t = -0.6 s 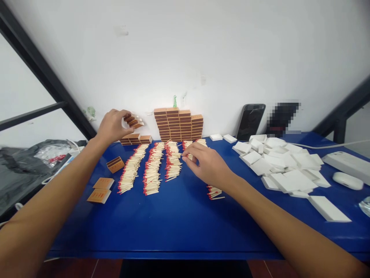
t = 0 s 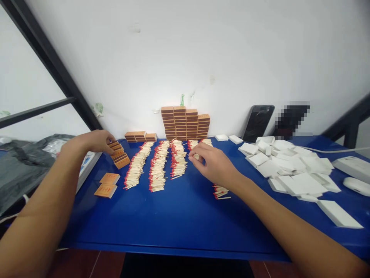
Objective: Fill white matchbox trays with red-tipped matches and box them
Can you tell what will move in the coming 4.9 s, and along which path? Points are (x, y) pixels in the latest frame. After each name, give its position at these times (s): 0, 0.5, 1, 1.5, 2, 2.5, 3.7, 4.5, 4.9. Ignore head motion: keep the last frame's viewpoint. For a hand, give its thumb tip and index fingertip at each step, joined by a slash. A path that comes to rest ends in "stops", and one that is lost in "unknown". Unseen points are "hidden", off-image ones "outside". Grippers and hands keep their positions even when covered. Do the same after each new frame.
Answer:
white matchbox tray: (221, 137) (221, 137) (221, 137) (220, 138) (185, 155) (176, 161) stops
left hand: (114, 149)/(112, 141) (125, 146)/(126, 140) (148, 153)/(147, 153) (153, 156)/(152, 155) (172, 172)/(174, 156) (174, 169)/(176, 158) stops
right hand: (192, 157)/(191, 160) (211, 141)/(210, 145) (237, 140)/(236, 143) (223, 142)/(221, 139) (193, 158)/(189, 161) (188, 164)/(178, 165) (198, 161)/(200, 163) (198, 164)/(200, 167) (198, 164)/(198, 166)

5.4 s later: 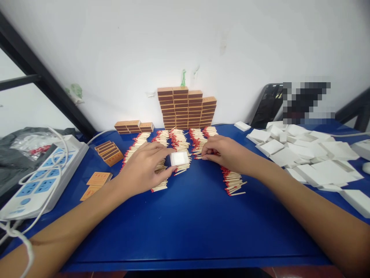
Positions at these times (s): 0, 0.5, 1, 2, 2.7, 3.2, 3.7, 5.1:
white matchbox tray: (179, 158) (181, 159) (186, 165) (180, 158) (183, 162) (186, 164) (183, 161) (183, 162)
pinch of red-tipped matches: (199, 158) (197, 154) (186, 165) hidden hidden hidden hidden hidden
pinch of red-tipped matches: hidden hidden hidden (200, 157) (192, 157) (187, 164) hidden hidden
left hand: (175, 165)/(177, 152) (177, 167)/(179, 155) (182, 173)/(185, 159) (175, 164)/(176, 151) (179, 169)/(179, 156) (183, 174)/(184, 159) (179, 168)/(180, 155) (177, 168)/(178, 155)
right hand: (203, 155)/(205, 159) (200, 153)/(202, 156) (190, 166)/(193, 167) (204, 156)/(205, 159) (197, 155)/(200, 159) (190, 163)/(192, 167) (207, 149)/(206, 152) (202, 150)/(203, 154)

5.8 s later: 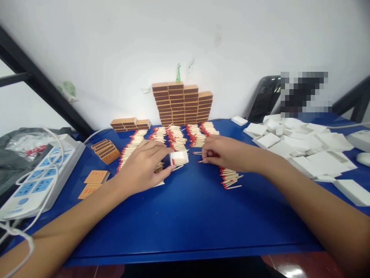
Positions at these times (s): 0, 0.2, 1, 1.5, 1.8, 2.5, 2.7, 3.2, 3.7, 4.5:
pinch of red-tipped matches: (198, 154) (199, 155) (199, 156) (198, 159) (187, 157) hidden hidden hidden hidden hidden
right hand: (207, 159)/(207, 163) (200, 154)/(201, 155) (200, 155)/(201, 154) (200, 156)/(204, 161) (191, 154)/(193, 158) (199, 141)/(199, 145) (203, 141)/(204, 144) (200, 147)/(198, 148) (200, 148)/(199, 152) (202, 146)/(204, 150)

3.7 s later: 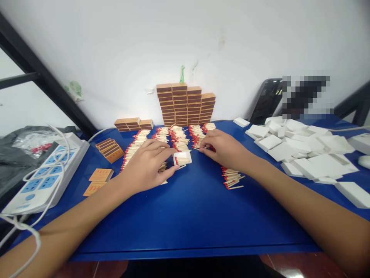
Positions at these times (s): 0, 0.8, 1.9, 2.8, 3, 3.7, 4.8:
pinch of red-tipped matches: hidden hidden (200, 153) (188, 158) (188, 158) (187, 161) hidden
right hand: (202, 148)/(202, 152) (205, 146)/(207, 150) (201, 150)/(203, 153) (193, 155)/(195, 159) (192, 156)/(195, 160) (190, 156)/(192, 159) (202, 147)/(201, 149)

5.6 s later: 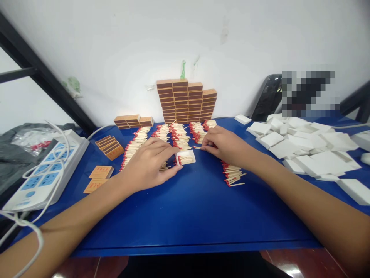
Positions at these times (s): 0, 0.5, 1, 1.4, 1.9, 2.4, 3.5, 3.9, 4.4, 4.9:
pinch of red-tipped matches: (198, 148) (195, 145) (187, 154) hidden hidden hidden hidden hidden hidden hidden
pinch of red-tipped matches: hidden hidden hidden hidden hidden (201, 144) (201, 149) (202, 150) (187, 157) hidden
right hand: (203, 146)/(205, 149) (200, 143)/(203, 146) (193, 151)/(196, 154) (193, 150)/(194, 152) (203, 144)/(203, 146) (203, 144)/(201, 144) (202, 149)/(205, 149) (203, 147)/(207, 151) (193, 153)/(194, 158) (204, 138)/(203, 141)

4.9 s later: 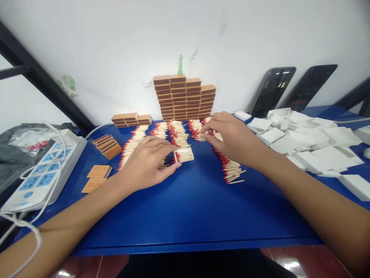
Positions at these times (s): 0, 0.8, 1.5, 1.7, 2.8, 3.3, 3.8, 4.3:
pinch of red-tipped matches: hidden (201, 140) (199, 145) (197, 143) (185, 154) (185, 154) (186, 156) hidden
right hand: (202, 135)/(201, 139) (204, 140)/(201, 141) (201, 142)/(203, 145) (199, 142)/(201, 144) (190, 150)/(192, 154) (190, 150)/(192, 154) (190, 152)/(191, 157) (194, 144)/(194, 147)

